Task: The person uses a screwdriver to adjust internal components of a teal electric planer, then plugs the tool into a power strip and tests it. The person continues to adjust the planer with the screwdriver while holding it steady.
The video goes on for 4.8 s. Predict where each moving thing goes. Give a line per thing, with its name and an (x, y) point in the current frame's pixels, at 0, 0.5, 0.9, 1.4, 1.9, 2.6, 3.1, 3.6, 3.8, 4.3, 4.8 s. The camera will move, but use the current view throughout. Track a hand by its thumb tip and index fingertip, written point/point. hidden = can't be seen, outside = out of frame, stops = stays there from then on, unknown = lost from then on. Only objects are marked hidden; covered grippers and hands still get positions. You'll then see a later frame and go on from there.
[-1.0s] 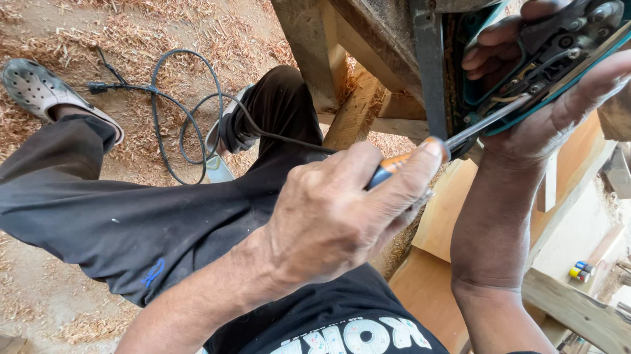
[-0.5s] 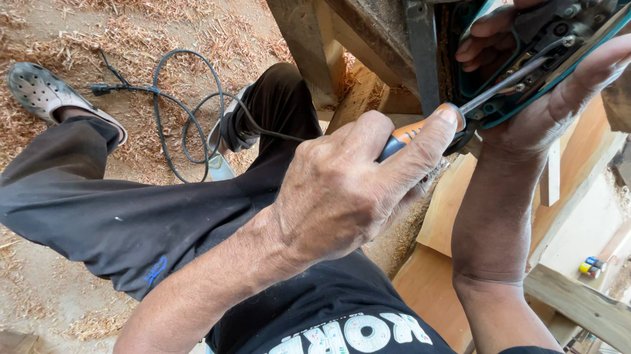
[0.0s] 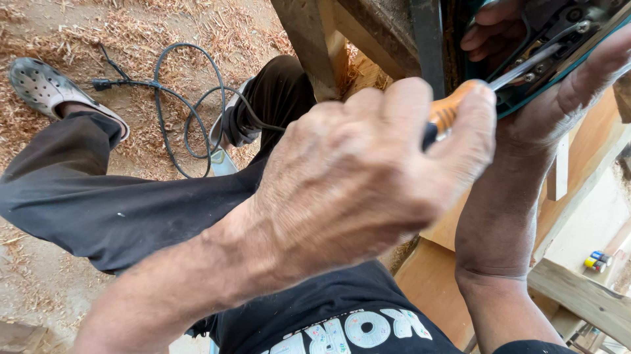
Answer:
orange-handled screwdriver: (473, 93) (494, 82) (514, 72) (420, 108) (386, 119) (397, 109) (421, 97) (439, 96) (439, 91) (460, 88) (454, 96)
teal electric planer: (523, 47) (568, 33) (544, 42) (515, 58) (512, 53) (508, 57) stops
left hand: (448, 139)/(475, 82) (497, 158)/(491, 140) (487, 111)/(462, 90) (377, 143)/(411, 96) (350, 168)/(376, 115) (367, 160)/(384, 98) (397, 151)/(410, 86) (425, 159)/(432, 87) (425, 153)/(428, 87) (431, 143)/(447, 85) (439, 160)/(442, 97)
right hand: (621, 80)/(509, 39) (589, 101)/(498, 58) (588, 90)/(507, 51) (609, 68)/(526, 36) (600, 74)/(521, 37) (598, 78)/(517, 34) (603, 79)/(516, 32) (608, 79)/(514, 31) (608, 80)/(513, 31) (610, 92)/(512, 33) (610, 86)/(520, 18)

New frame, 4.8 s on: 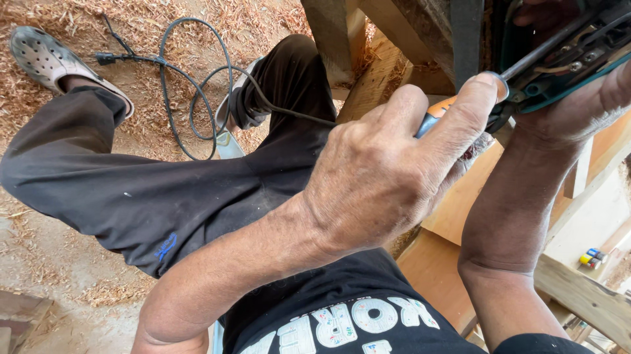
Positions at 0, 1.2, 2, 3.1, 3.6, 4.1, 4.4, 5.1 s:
orange-handled screwdriver: (499, 85) (476, 103) (490, 108) (495, 108) (514, 107) (503, 95) (492, 111) (503, 97)
teal electric planer: (544, 44) (538, 52) (538, 52) (539, 53) (539, 49) (539, 57) stops
left hand: (473, 152)/(487, 85) (460, 158)/(459, 103) (471, 160)/(462, 107) (473, 162)/(465, 111) (490, 157)/(484, 115) (482, 160)/(474, 107) (468, 167)/(468, 116) (474, 170)/(493, 114)
right hand: outside/(563, 4) outside/(543, 37) outside/(542, 39) outside/(547, 34) outside/(548, 37) (618, 65)/(549, 35) (615, 62)/(554, 32) (604, 55)/(563, 27)

